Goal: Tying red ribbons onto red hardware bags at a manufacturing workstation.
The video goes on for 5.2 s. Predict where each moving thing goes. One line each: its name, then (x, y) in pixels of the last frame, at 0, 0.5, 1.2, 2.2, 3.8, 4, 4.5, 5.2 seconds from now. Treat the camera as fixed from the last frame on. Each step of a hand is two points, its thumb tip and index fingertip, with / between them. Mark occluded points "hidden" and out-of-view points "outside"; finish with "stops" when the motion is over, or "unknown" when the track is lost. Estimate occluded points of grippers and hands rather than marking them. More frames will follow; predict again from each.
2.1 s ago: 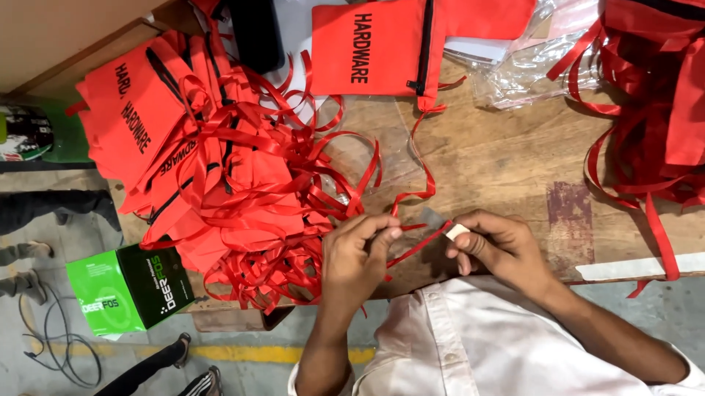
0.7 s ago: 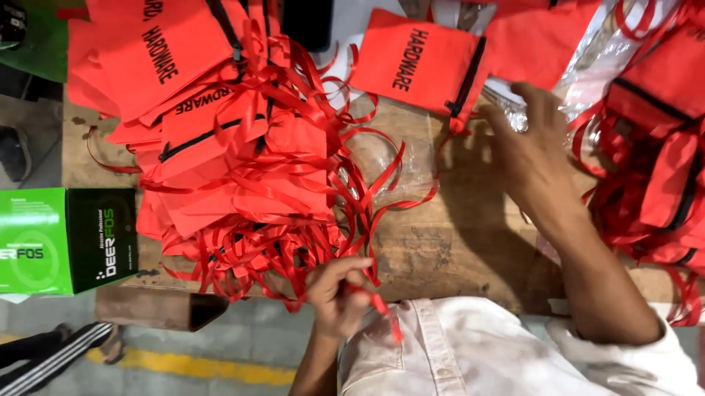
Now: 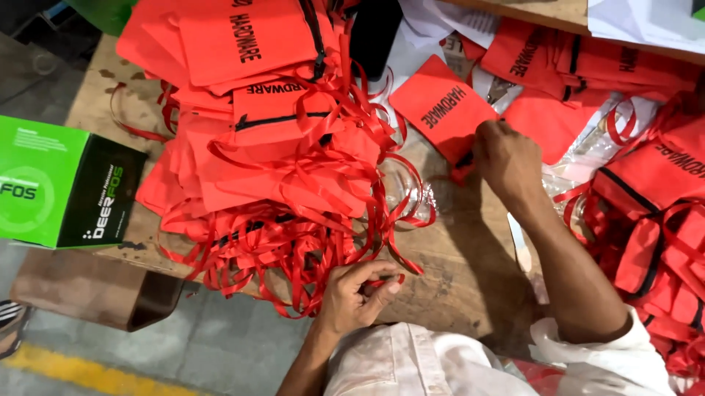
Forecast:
red HARDWARE zipper bag: (445, 108) (444, 96) (289, 37) (289, 24) stops
red HARDWARE zipper bag: (534, 55) (534, 55) (534, 55) (534, 67) (442, 163) stops
red satin ribbon: (383, 283) (385, 283) (384, 286) (404, 273) hidden hidden (447, 297) (445, 268)
left hand: (398, 285)/(392, 265) (403, 286)/(395, 269) (408, 289)/(399, 270) (403, 270)/(401, 263) (457, 245)/(454, 239) (461, 245)/(454, 237) (450, 271)/(464, 257) (428, 228)/(438, 212)
right hand: (469, 149)/(480, 132) (464, 141)/(474, 132) (349, 82)/(329, 54) (571, 76)/(580, 64) unknown

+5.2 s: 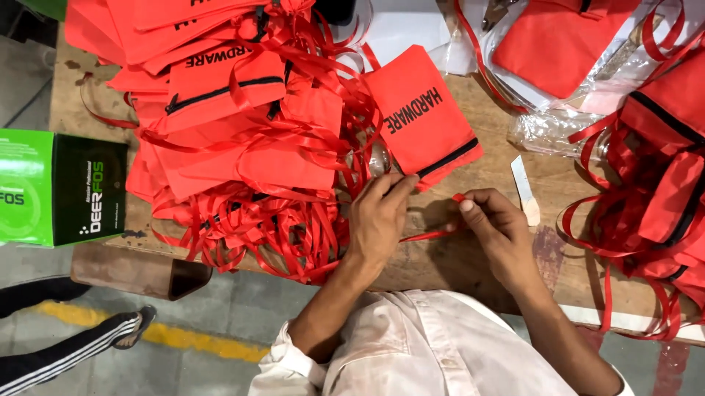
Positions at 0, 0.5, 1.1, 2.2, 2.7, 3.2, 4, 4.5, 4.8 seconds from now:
red HARDWARE zipper bag: (421, 116) (437, 142) (438, 153) (438, 143) (437, 144) (438, 146) (435, 145) (434, 142) (440, 141)
red satin ribbon: (434, 233) (445, 217) (457, 196) (440, 259) (438, 256) (438, 255) (435, 253) (433, 251) (438, 245)
left hand: (407, 193)/(414, 175) (441, 221)/(447, 204) (438, 234)/(443, 214) (438, 217)/(441, 204) (438, 217)/(443, 206) (442, 221)/(444, 207) (443, 217)/(441, 205) (434, 212)/(436, 199) (434, 209)/(440, 199)
right hand: (466, 206)/(457, 201) (470, 186)/(461, 182) (468, 199)/(456, 195) (470, 240)/(460, 247) (467, 235)/(462, 243) (462, 233)/(454, 237) (457, 237)/(458, 218) (456, 229)/(458, 212) (452, 229)/(455, 195)

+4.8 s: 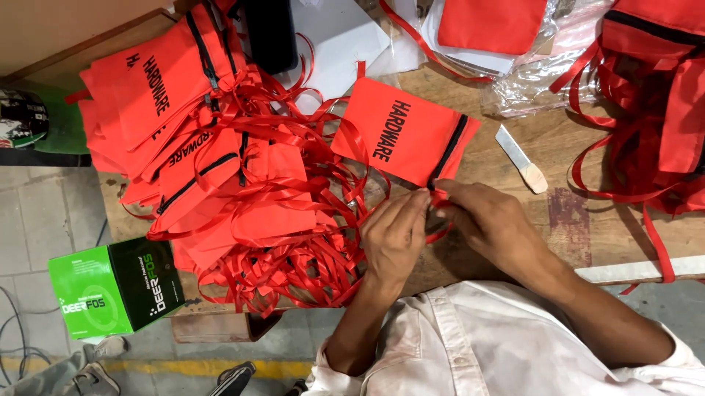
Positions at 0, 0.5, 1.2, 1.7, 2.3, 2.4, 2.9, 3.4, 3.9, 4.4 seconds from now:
red HARDWARE zipper bag: (407, 134) (408, 143) (431, 182) (422, 197) (389, 204) (390, 208) (415, 267) (406, 270) (435, 268) (426, 266)
red satin ribbon: (437, 233) (443, 233) (454, 243) (433, 246) (417, 236) (429, 240) (379, 281) (372, 242) (370, 230) (377, 248)
left hand: (421, 201)/(422, 190) (434, 217)/(418, 194) (441, 257)/(448, 248) (418, 258)/(432, 254) (412, 251)/(419, 232) (421, 257)/(426, 235) (419, 276)/(411, 264) (385, 259)/(373, 247) (384, 244)/(372, 239) (374, 243)/(363, 241)
right hand: (450, 213)/(441, 180) (441, 213)/(435, 195) (490, 224)/(478, 210) (467, 217)/(466, 212) (460, 260)/(434, 251) (457, 265)/(433, 255) (419, 275)/(396, 255) (422, 264)/(388, 235) (395, 228)/(384, 227) (397, 274)/(385, 248)

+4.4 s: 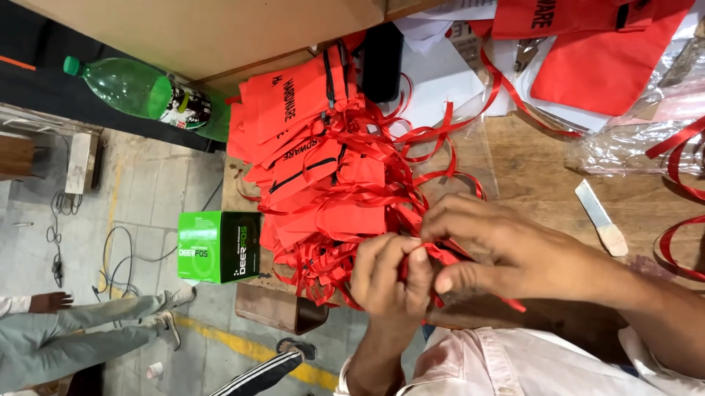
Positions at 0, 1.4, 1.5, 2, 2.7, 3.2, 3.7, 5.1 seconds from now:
red HARDWARE zipper bag: (463, 270) (439, 216) (442, 219) (440, 228) (442, 215) (449, 260) (451, 248) (451, 246)
red satin ribbon: (424, 247) (421, 226) (425, 226) (429, 224) (433, 230) (438, 230) (440, 240) (435, 234)
left hand: (421, 245)/(414, 240) (420, 247)/(425, 236) (417, 248)/(427, 240) (449, 253)/(452, 240) (434, 243)/(426, 228) (441, 245)/(435, 232) (435, 238)/(427, 231) (425, 241)/(430, 238)
right hand: (437, 269)/(430, 249) (461, 206)/(466, 198) (462, 205)/(469, 198) (472, 261)/(449, 242) (452, 232)/(445, 222) (459, 233)/(446, 238) (462, 248)/(444, 227) (451, 247)/(442, 218)

